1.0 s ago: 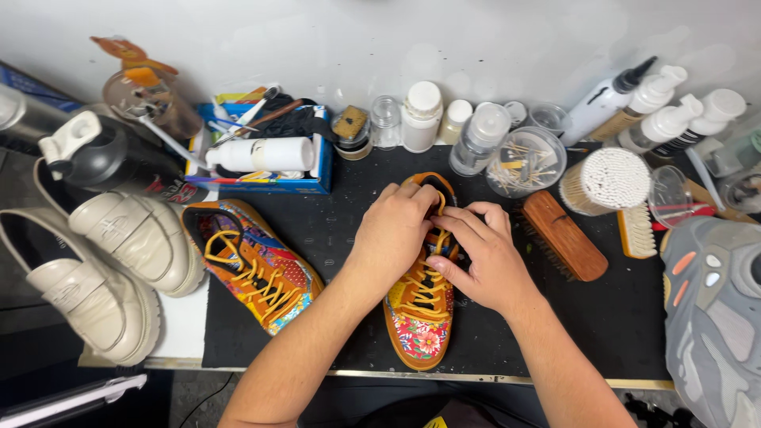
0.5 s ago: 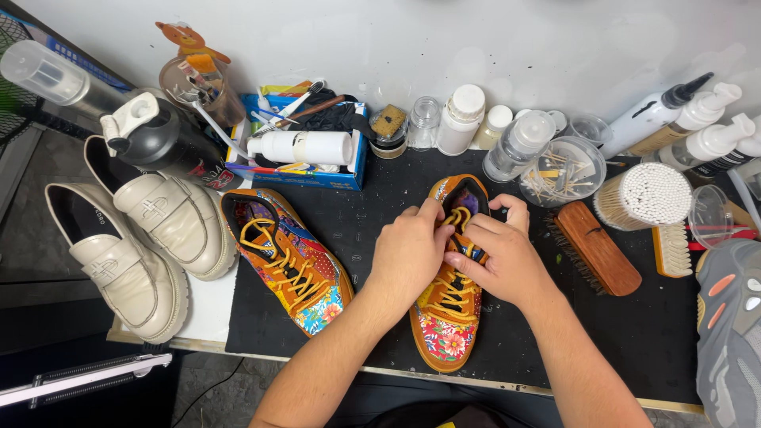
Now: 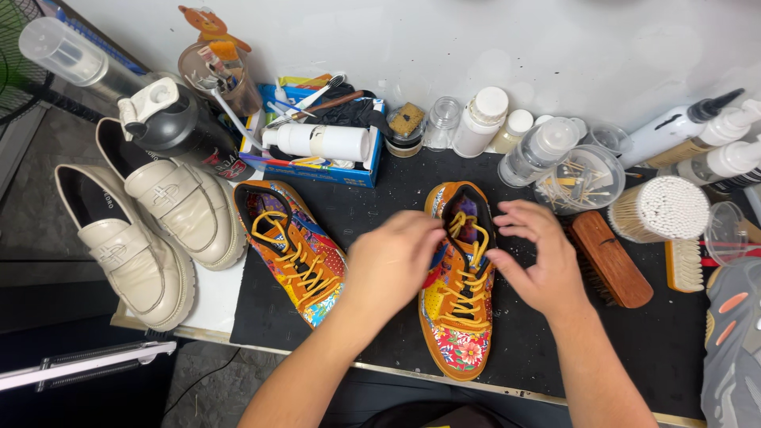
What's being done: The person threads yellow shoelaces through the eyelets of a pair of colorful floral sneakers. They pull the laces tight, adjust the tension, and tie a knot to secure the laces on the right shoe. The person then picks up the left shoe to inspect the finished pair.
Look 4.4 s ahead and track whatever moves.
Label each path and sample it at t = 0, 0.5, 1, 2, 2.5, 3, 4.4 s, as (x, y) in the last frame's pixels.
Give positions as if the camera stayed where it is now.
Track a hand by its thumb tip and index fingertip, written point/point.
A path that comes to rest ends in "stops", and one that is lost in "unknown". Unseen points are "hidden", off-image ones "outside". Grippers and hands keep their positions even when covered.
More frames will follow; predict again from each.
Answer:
orange floral sneaker with red toe: (458, 283) (466, 282) (522, 291) (354, 260) (377, 270) (408, 255) (406, 244)
orange floral sneaker with blue toe: (293, 254) (325, 255) (393, 283) (441, 279) (446, 289) (443, 316) (405, 310)
left hand: (436, 234)/(434, 224) (326, 251)/(277, 229) (393, 283)/(357, 239) (347, 283)/(336, 223) (375, 285)/(375, 226) (395, 260)/(398, 219) (351, 351)/(343, 257)
right hand: (485, 255)/(500, 218) (479, 241)/(497, 250) (553, 252)/(569, 266) (463, 239)/(459, 232) (466, 260)/(470, 252) (476, 315)/(469, 308) (465, 298)/(453, 259)

